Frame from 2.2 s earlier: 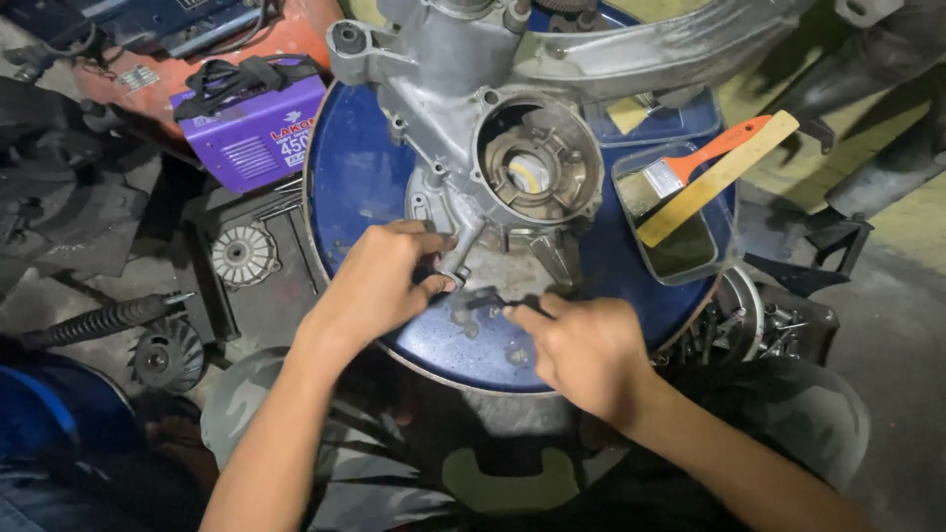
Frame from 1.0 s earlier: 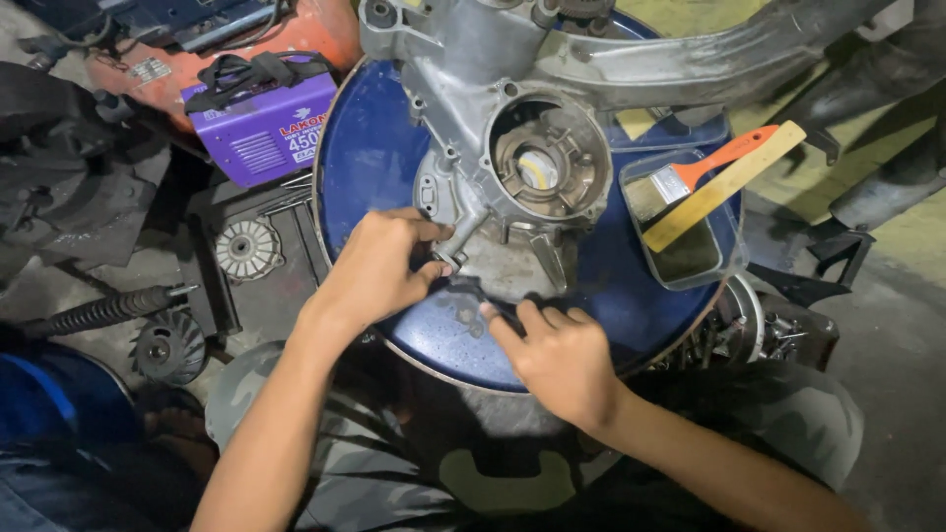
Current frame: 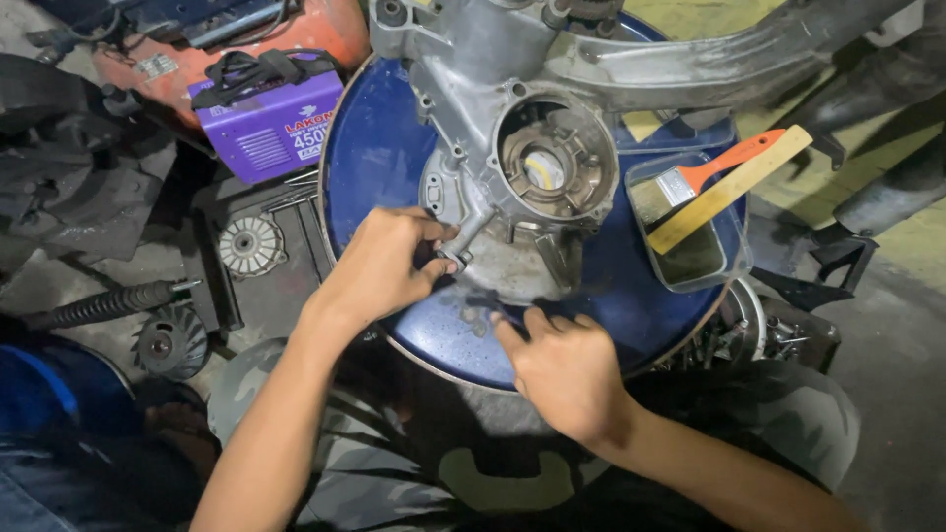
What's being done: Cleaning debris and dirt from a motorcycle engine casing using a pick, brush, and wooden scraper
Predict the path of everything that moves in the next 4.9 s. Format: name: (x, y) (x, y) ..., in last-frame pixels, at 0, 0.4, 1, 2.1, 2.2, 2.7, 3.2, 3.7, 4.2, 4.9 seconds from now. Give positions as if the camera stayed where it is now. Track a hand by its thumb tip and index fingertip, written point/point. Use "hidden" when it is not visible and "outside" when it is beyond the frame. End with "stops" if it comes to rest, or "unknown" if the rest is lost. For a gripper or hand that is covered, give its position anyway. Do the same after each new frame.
small black brush: (503, 312) (499, 312) (512, 317) (515, 315) (507, 312) (494, 307) (501, 311) (495, 304) (493, 300) (485, 284)
right hand: (523, 363)/(505, 335) (509, 327)/(489, 316) (525, 350)/(504, 330) (538, 358)/(507, 322) (524, 329)/(502, 321) (509, 321)/(489, 320) (518, 340)/(492, 321) (520, 337)/(486, 314) (531, 346)/(486, 308) (533, 324)/(487, 292)

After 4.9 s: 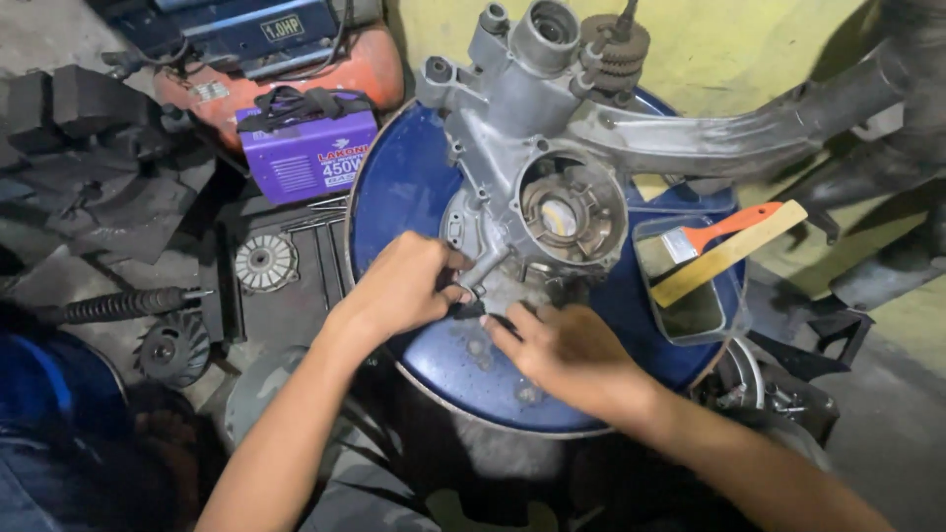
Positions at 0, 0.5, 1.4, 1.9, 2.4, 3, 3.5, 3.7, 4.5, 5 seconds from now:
small black brush: (495, 318) (508, 344) (496, 333) (510, 333) (525, 338) (510, 337) (516, 337) (522, 338) (514, 336) (525, 338)
right hand: (538, 360)/(497, 325) (542, 377)/(516, 359) (542, 346)/(516, 342) (543, 342)/(521, 340) (550, 353)/(517, 342) (527, 359)/(505, 345) (536, 355)/(518, 343) (543, 358)/(524, 347) (532, 356)/(508, 339) (546, 355)/(526, 344)

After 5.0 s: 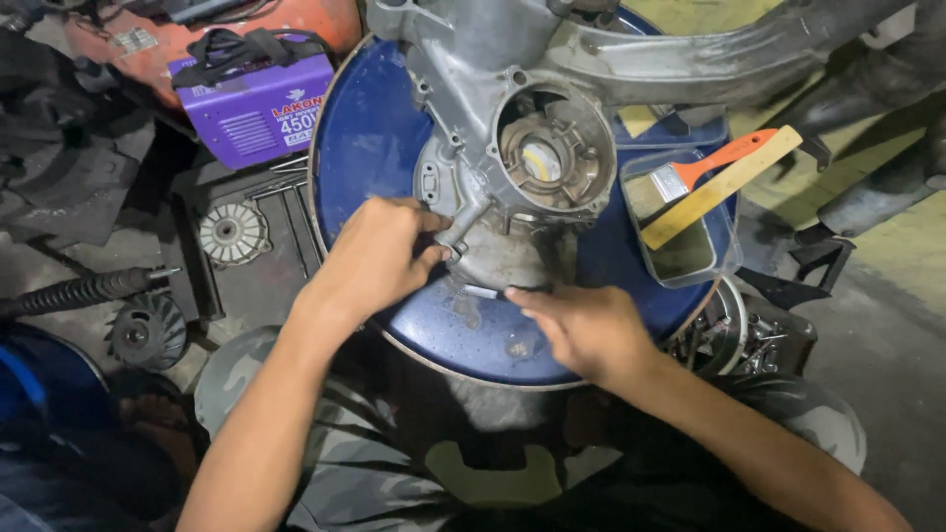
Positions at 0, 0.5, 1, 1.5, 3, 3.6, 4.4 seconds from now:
small black brush: (511, 294) (526, 297) (503, 296) (528, 298) (727, 240) (725, 243) (530, 247)
right hand: (534, 311)/(513, 301) (544, 311)/(528, 304) (523, 309)/(504, 297) (551, 304)/(531, 300) (754, 250)/(724, 235) (714, 263)/(696, 237) (543, 268)/(529, 261)

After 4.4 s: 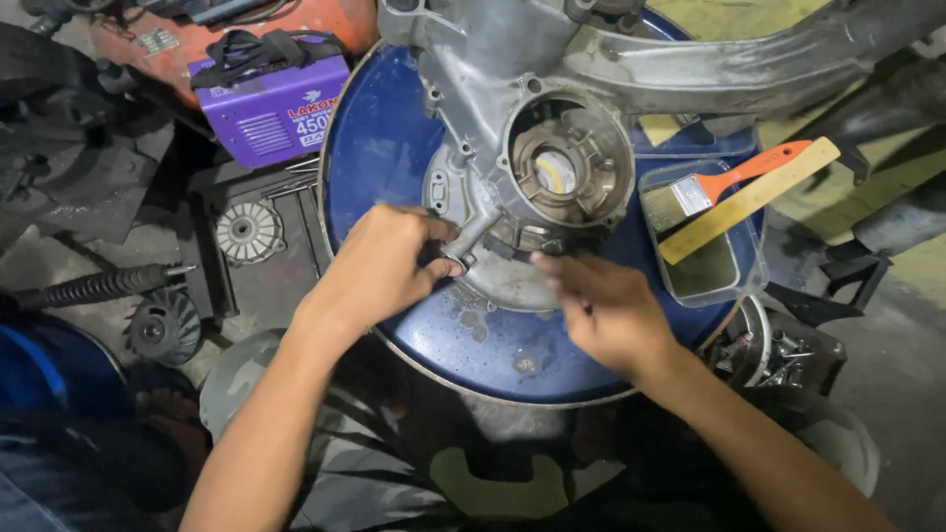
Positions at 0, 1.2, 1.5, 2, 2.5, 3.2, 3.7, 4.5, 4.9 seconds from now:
small black brush: (541, 262) (560, 293) (561, 301) (557, 293) (555, 281) (544, 273) (544, 267) (551, 272) (530, 272)
right hand: (554, 283)/(540, 276) (575, 305)/(556, 300) (571, 307)/(561, 304) (564, 304)/(558, 298) (564, 300)/(557, 300) (566, 289)/(545, 281) (572, 286)/(547, 277) (572, 293)/(550, 287) (544, 291)/(531, 288)

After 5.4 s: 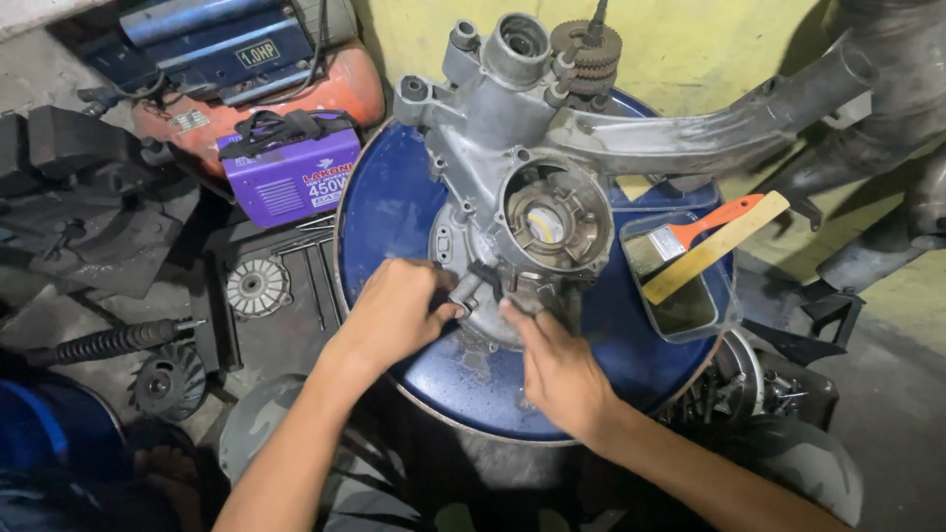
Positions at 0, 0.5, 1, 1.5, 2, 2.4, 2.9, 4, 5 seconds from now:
small black brush: (504, 299) (508, 276) (524, 316) (554, 345) (522, 315) (507, 318) (515, 330) (492, 301) (513, 328)
left hand: (461, 314)/(452, 294) (454, 314)/(454, 298) (450, 312)/(452, 297) (451, 313)/(452, 296) (452, 312)/(453, 295) (453, 309)/(454, 295) (444, 309)/(451, 296) (436, 315)/(429, 296) (441, 325)/(442, 301)
right hand: (529, 343)/(505, 306) (538, 328)/(510, 275) (543, 333)/(523, 324) (569, 354)/(561, 353) (540, 332)/(522, 321) (515, 333)/(497, 316) (523, 353)/(511, 333) (503, 317)/(494, 311) (531, 342)/(513, 329)

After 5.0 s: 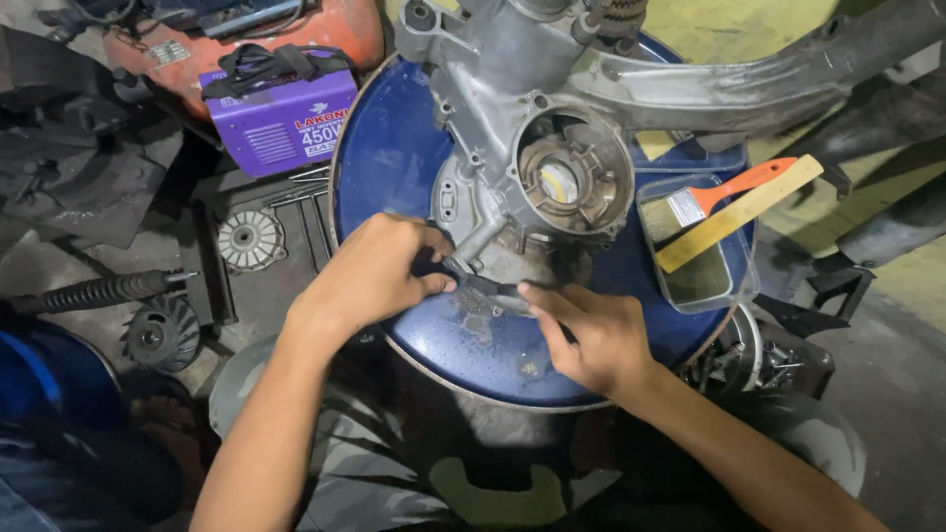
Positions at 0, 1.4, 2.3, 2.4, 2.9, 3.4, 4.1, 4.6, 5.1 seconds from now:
small black brush: (523, 293) (750, 240) hidden hidden hidden (738, 249) stops
long wooden-handled brush: (741, 213) (741, 213) (838, 218) (846, 220) (878, 231) (613, 250) (491, 271) (470, 265) (480, 253)
left hand: (445, 287)/(446, 261) (469, 277)/(451, 249) (466, 273)/(454, 250) (466, 273)/(452, 255) (462, 271)/(455, 266) (449, 265)/(450, 259) (441, 296)/(427, 294) (441, 307)/(422, 301) (434, 294)/(426, 284)
right hand: (541, 308)/(522, 294) (815, 217)/(787, 197) (930, 188)/(941, 176) (941, 192)/outside outside (673, 338)/(664, 269) (519, 324)/(499, 281) (499, 317)/(476, 274) (507, 306)/(493, 266)

